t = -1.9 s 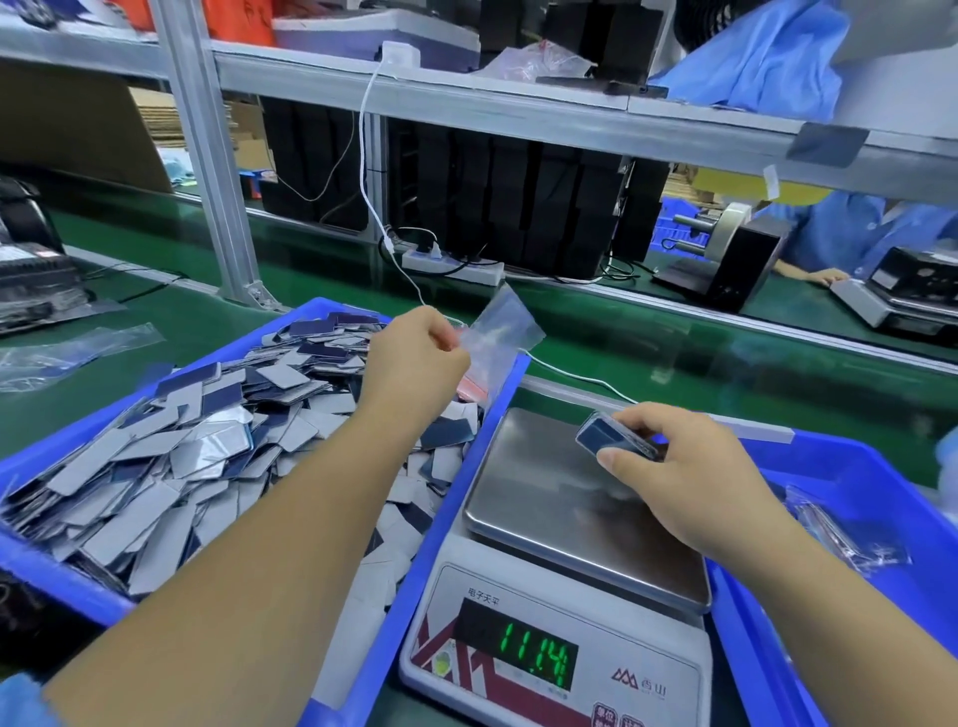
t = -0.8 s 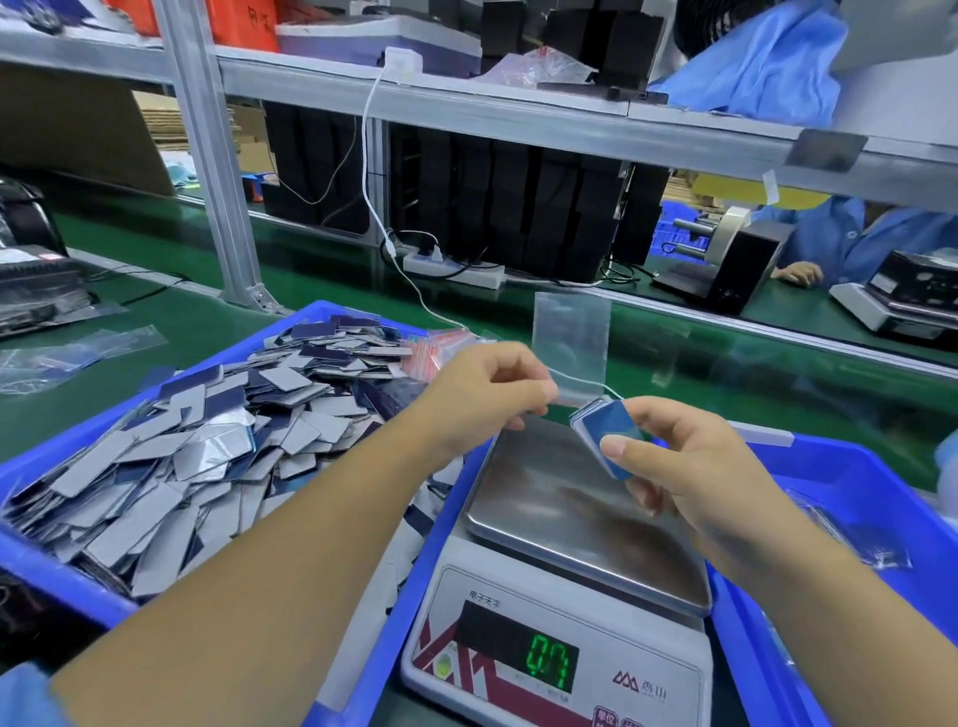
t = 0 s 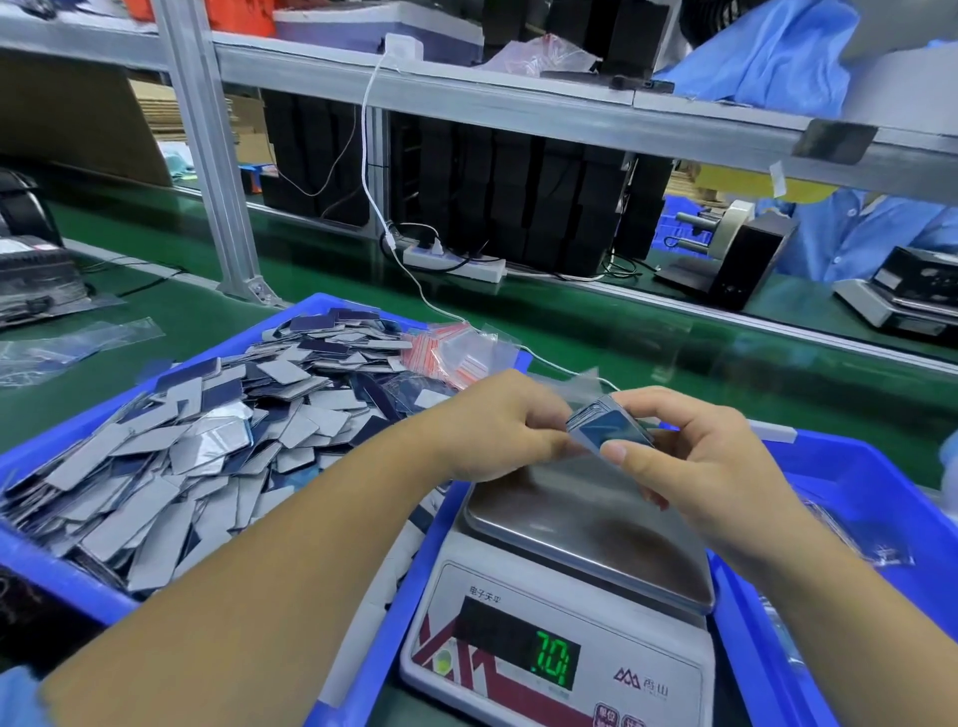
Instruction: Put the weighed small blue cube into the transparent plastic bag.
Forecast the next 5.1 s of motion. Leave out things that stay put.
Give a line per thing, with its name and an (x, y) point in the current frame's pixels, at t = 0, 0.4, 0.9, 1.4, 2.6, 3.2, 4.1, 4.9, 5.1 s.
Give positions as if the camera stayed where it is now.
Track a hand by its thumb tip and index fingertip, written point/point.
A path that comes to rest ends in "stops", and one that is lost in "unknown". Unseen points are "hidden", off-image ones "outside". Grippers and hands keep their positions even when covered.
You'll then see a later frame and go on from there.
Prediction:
stack of small blue rectangular plates: (608, 429) (612, 427) (604, 436) (632, 396) (627, 401) (614, 417) (603, 402) (584, 365) (554, 382)
small transparent zip bag: (572, 396) (555, 361) (536, 365) (536, 365) (563, 353) (551, 362) (562, 354) (579, 346) (560, 373)
left hand: (578, 442)/(561, 457) (574, 384)/(540, 425) (576, 379)/(540, 426) (588, 349)/(580, 411) (598, 383)/(596, 389) (600, 401)/(606, 395) (610, 386)/(609, 390) (630, 390)/(622, 412) (630, 403)/(623, 412)
right hand: (598, 445)/(590, 419) (603, 434)/(602, 413) (592, 447)/(590, 429) (627, 409)/(620, 380) (606, 414)/(622, 384) (595, 444)/(604, 417) (599, 435)/(619, 395) (612, 407)/(607, 406) (608, 417)/(592, 386)

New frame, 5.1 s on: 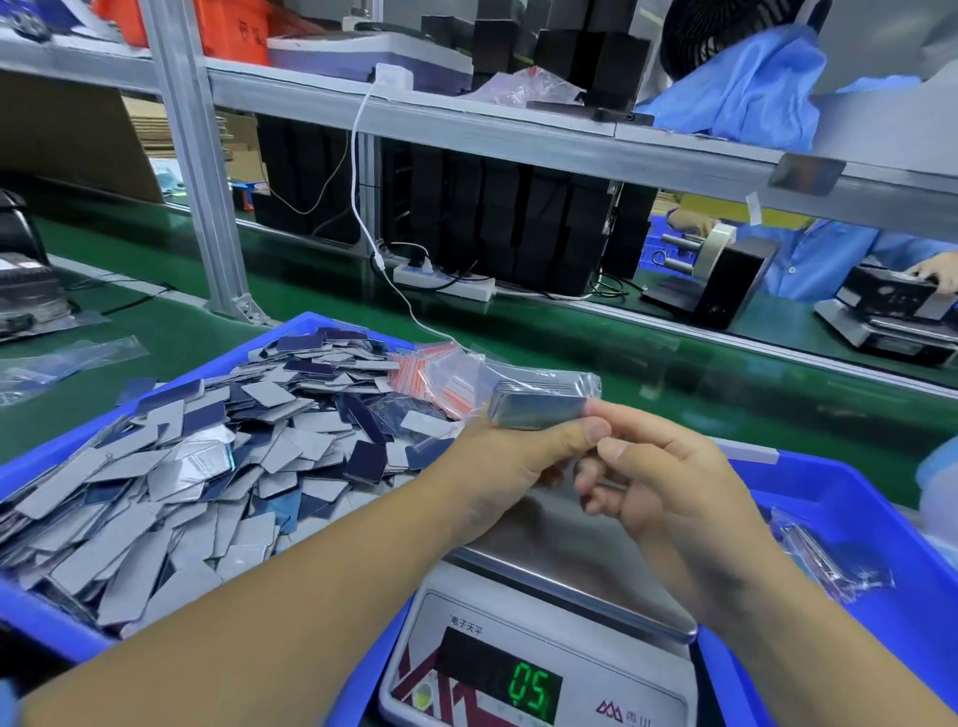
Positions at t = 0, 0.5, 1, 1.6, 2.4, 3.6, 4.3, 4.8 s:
stack of small blue rectangular plates: (536, 408) (592, 439) (580, 470) (582, 476) (586, 501) (589, 516) (585, 504) (585, 504)
small transparent zip bag: (542, 399) (592, 436) (581, 462) (582, 469) (586, 492) (588, 507) (580, 499) (580, 499)
left hand: (610, 430)/(604, 438) (602, 408)/(634, 427) (600, 458)/(627, 443) (570, 431)/(580, 425) (589, 449)/(584, 454) (574, 449)/(569, 454) (515, 398)/(522, 416) (501, 397)/(511, 413)
right hand: (589, 443)/(573, 413) (621, 424)/(621, 424) (601, 456)/(611, 427) (613, 445)/(621, 425) (610, 455)/(613, 432) (601, 460)/(634, 451) (591, 460)/(608, 466) (580, 473)/(596, 458)

